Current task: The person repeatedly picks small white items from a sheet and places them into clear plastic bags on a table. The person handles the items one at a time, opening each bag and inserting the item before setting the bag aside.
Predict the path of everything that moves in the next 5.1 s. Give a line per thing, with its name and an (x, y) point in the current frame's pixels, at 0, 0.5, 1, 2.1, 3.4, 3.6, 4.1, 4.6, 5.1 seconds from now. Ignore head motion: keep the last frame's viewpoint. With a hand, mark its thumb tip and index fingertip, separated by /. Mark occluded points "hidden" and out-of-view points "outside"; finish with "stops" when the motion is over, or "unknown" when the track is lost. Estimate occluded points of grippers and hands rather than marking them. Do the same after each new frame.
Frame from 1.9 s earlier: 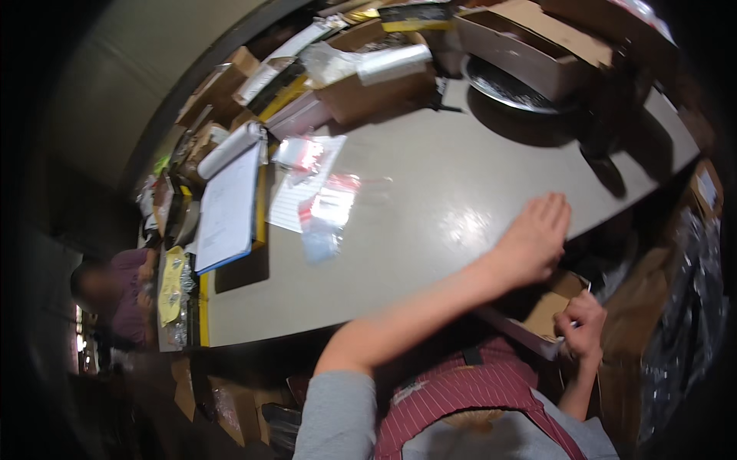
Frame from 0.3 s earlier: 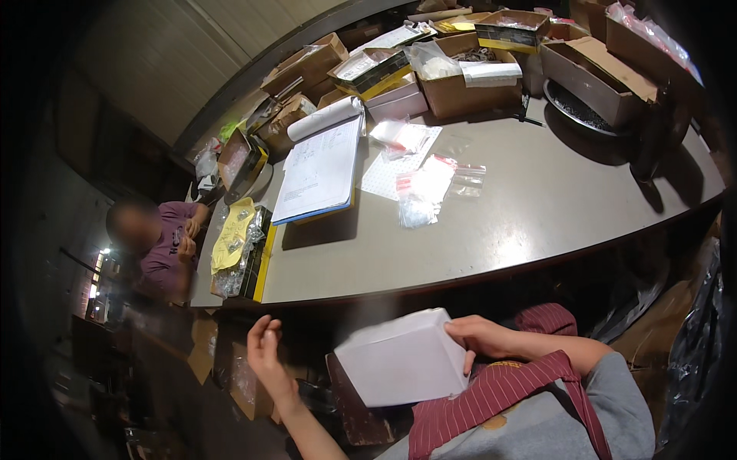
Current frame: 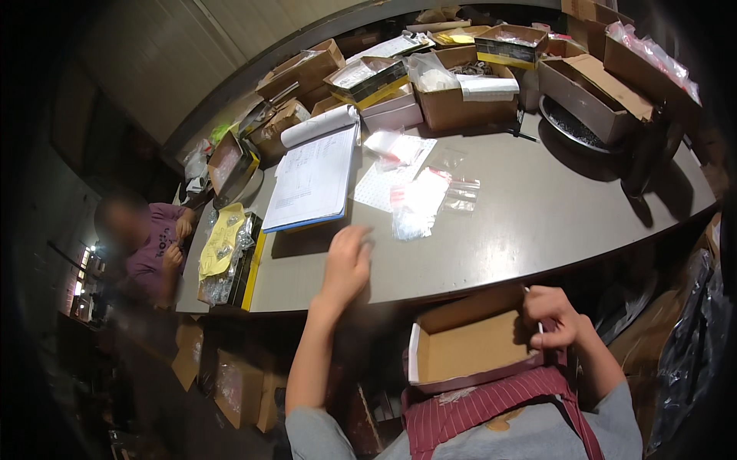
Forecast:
shallow white cardboard box: (478, 343) (504, 329) stops
white sticker sheet: (383, 182) (382, 187) (379, 209) (375, 256) (440, 280) (443, 277) (452, 279) (458, 294) (450, 289)
pile of clear zip bags: (418, 202) (418, 202) (433, 183) stops
red-printed packet of zip bags: (394, 148) (394, 148) (377, 172) (372, 168) stops
left hand: (365, 244)/(366, 229) (383, 233)/(378, 212) (396, 273)/(372, 244) (397, 312)/(377, 295) (380, 299)/(378, 249) (454, 288)/(410, 241) (428, 285)/(413, 249) (434, 270)/(434, 264) (431, 262)/(430, 255)
right hand: (533, 343)/(535, 326) (479, 273)/(467, 247) (424, 252)/(403, 231) (379, 229)/(371, 210) (452, 282)/(446, 244) (447, 288)/(448, 241) (466, 270)/(458, 244) (470, 276)/(464, 266) (456, 261)/(449, 247)

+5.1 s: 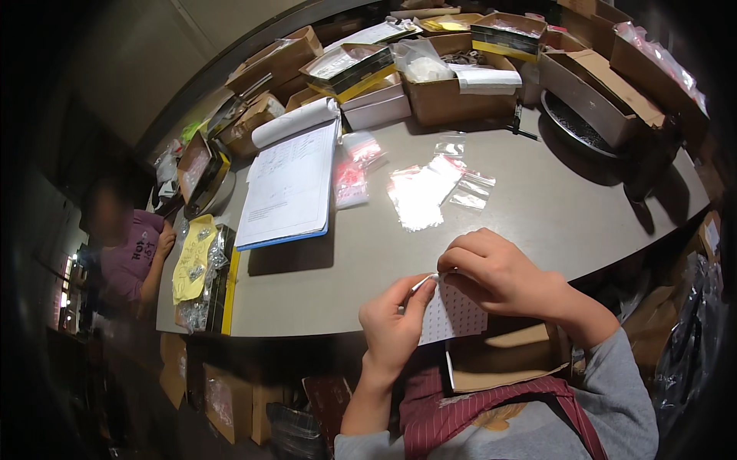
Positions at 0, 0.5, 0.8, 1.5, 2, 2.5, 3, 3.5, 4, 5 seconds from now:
white sticker sheet: (451, 313) (465, 307) (463, 305) (481, 332) (487, 332) (446, 324) (436, 296) (460, 319) (494, 333) (436, 303)
small clear zip bag: (472, 191) (472, 191) (472, 191) (470, 226) (473, 226) (481, 253) (481, 253) (481, 253) (488, 260) (484, 353)
small clear zip bag: (449, 147) (449, 147) (449, 147) (449, 147) (449, 147) (449, 147) (453, 150) (500, 201) (491, 227) (496, 230)
left hand: (429, 284)/(427, 275) (445, 280)/(444, 269) (443, 271)/(441, 263) (475, 294)/(471, 286) (480, 289)/(474, 276) (417, 279)/(427, 277) (388, 266)/(397, 267) (426, 292)/(429, 286) (489, 293)/(480, 285) (389, 278)/(391, 281)
right hand: (457, 281)/(450, 267) (477, 281)/(466, 264) (480, 278)/(466, 259) (486, 239)/(492, 233) (480, 228)/(484, 220) (501, 257)/(502, 241) (465, 160)/(462, 153) (509, 209)/(512, 221) (512, 217)/(507, 210) (487, 240)/(482, 228)

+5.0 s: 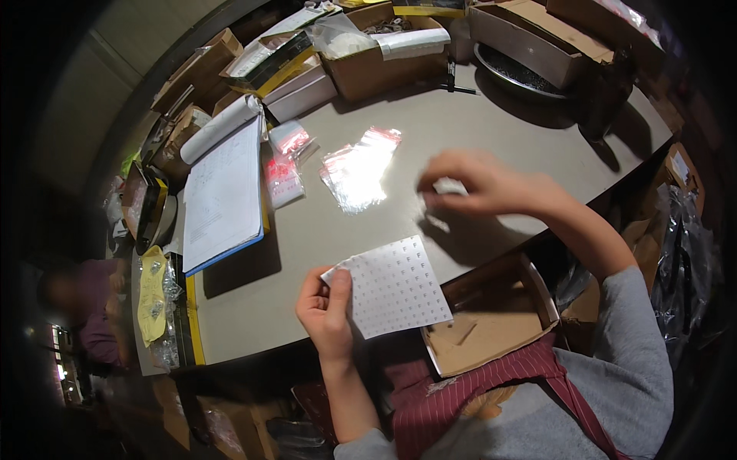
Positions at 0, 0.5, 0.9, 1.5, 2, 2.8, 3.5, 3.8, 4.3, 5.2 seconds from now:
white sticker sheet: (394, 287) (401, 301) (394, 297) (444, 288) (435, 286) (438, 304) (442, 308) (458, 312) (457, 311) (453, 325)
pile of clear zip bags: (359, 171) (348, 200) (371, 203) stops
small clear zip bag: hidden hidden hidden hidden hidden (446, 227) (446, 233) (454, 241) (460, 255) hidden
left hand: (337, 272)/(340, 274) (351, 286)/(350, 285) (345, 284)/(345, 281) (410, 282)/(408, 273) (393, 267)/(393, 262) (395, 287)/(397, 280) (408, 299)/(411, 289) (439, 297)/(430, 289) (437, 296)/(424, 293) (429, 297)/(423, 300)
right hand: (434, 208)/(426, 196) (372, 221)/(347, 176) (458, 254)/(423, 194) (468, 269)/(455, 245) (466, 258)/(459, 250) (475, 237)/(482, 219) (463, 228)/(456, 207) (455, 233)/(446, 219) (491, 252)/(473, 242) (465, 295)/(458, 283)

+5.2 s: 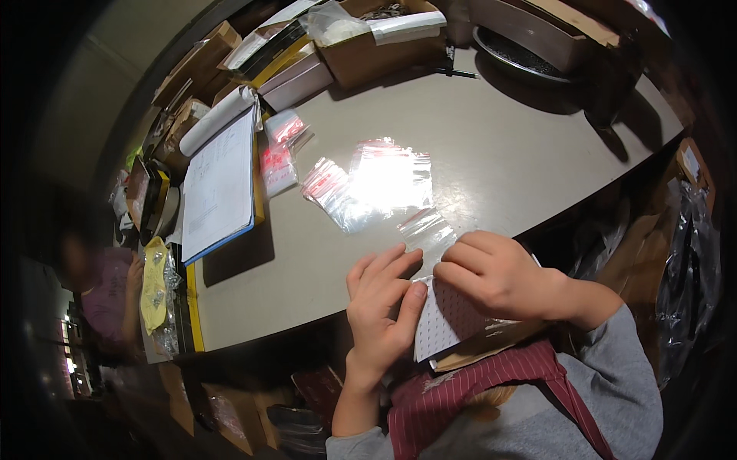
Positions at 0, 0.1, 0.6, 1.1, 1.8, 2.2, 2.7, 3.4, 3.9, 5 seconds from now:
white sticker sheet: (447, 317) (445, 321) (437, 318) (429, 330) (401, 331) (400, 328) (401, 320) (437, 316) (423, 291) (419, 299)
small clear zip bag: (427, 233) (427, 233) (427, 233) (425, 236) (458, 253) (458, 253) (458, 253) hidden hidden hidden
small clear zip bag: hidden hidden (416, 182) (416, 182) (443, 203) (445, 206) (477, 293) hidden hidden hidden
small clear zip bag: hidden hidden hidden hidden hidden hidden hidden hidden (398, 180) (451, 189)
left hand: (423, 286)/(416, 290) (420, 285)/(416, 289) (410, 287)/(408, 289) (392, 298)/(397, 298) (349, 313)/(366, 297) (341, 311)/(359, 292) (345, 319)/(359, 304) (399, 282)/(403, 271) (364, 257)/(374, 252) (362, 270)/(375, 265)
right hand: (461, 286)/(453, 273) (460, 288)/(448, 274) (453, 287)/(433, 272) (448, 240)/(444, 224) (469, 210)/(462, 199) (455, 203)/(454, 179) (486, 285)/(463, 258) (428, 278)/(414, 263) (426, 206)/(410, 190) (452, 172)/(465, 157)

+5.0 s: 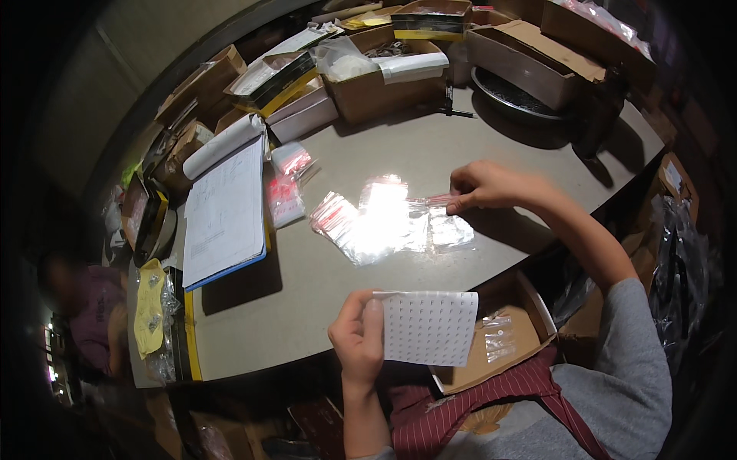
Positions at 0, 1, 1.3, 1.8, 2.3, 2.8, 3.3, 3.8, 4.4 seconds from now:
white sticker sheet: (427, 328) (469, 336) (472, 337) (469, 342) (473, 347) (456, 328) (450, 325) (461, 315) (450, 328)
small clear zip bag: (450, 224) (462, 248) (462, 243) (469, 240) hidden hidden hidden hidden hidden
small clear zip bag: hidden hidden hidden (446, 262) (446, 262) (446, 262) (446, 262) (446, 262) (431, 266)
small clear zip bag: hidden (422, 255) (420, 260) (414, 267) (410, 271) (410, 274) (409, 272) (405, 272) (378, 286)
left hand: (373, 303)/(383, 298) (446, 322)/(450, 306) (446, 325)/(447, 311) (438, 331)/(438, 330) (430, 328)/(431, 326) (429, 323)/(428, 302) (427, 322)/(427, 306) (431, 324)/(429, 298) (420, 338)/(415, 339)
right hand: (452, 208)/(463, 194) (477, 236)/(485, 231) (480, 213)/(490, 208) (468, 239)/(476, 207) (479, 326)/(475, 303) (485, 318)/(473, 301) (491, 299)/(484, 285) (483, 283)/(458, 261) (464, 281)/(441, 266)

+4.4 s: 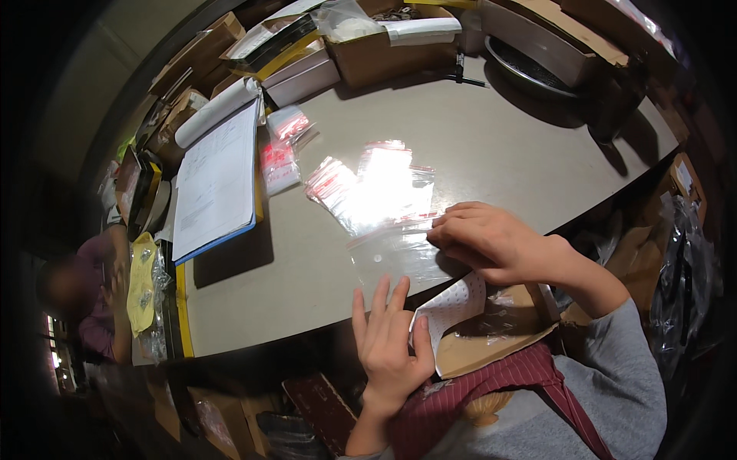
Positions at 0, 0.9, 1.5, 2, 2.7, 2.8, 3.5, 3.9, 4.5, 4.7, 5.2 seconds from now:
white sticker sheet: (449, 309) (440, 312) (440, 313) (437, 312) (435, 310) (435, 311) (441, 303) (443, 309) (417, 326) (417, 332) (457, 353)
small clear zip bag: (433, 242) (479, 252) (503, 316) hidden hidden hidden hidden hidden hidden hidden hidden
small clear zip bag: (405, 251) (405, 251) (405, 251) (405, 251) (405, 251) (405, 251) (405, 251) (409, 251) (490, 265) (509, 320) (509, 320)
small clear zip bag: (374, 260) (379, 260) (379, 260) (379, 260) (379, 260) (379, 260) (379, 260) (381, 256) (375, 265) (375, 265) (460, 274)
left hand: (417, 318)/(412, 319) (406, 322)/(400, 318) (409, 317)/(402, 316) (408, 316)/(406, 319) (406, 316)/(402, 316) (406, 316)/(402, 315) (405, 310)/(403, 309) (411, 315)/(408, 314) (386, 335)/(374, 331) (388, 336)/(374, 331) (434, 350)/(428, 343)
right hand: (467, 259)/(443, 241) (501, 246)/(488, 221) (476, 277)/(470, 260) (474, 279)/(472, 262) (473, 283)/(470, 266) (474, 283)/(470, 267) (468, 258)/(465, 246) (428, 240)/(429, 228) (500, 257)/(495, 237) (521, 264)/(513, 249) (525, 295)/(521, 288)

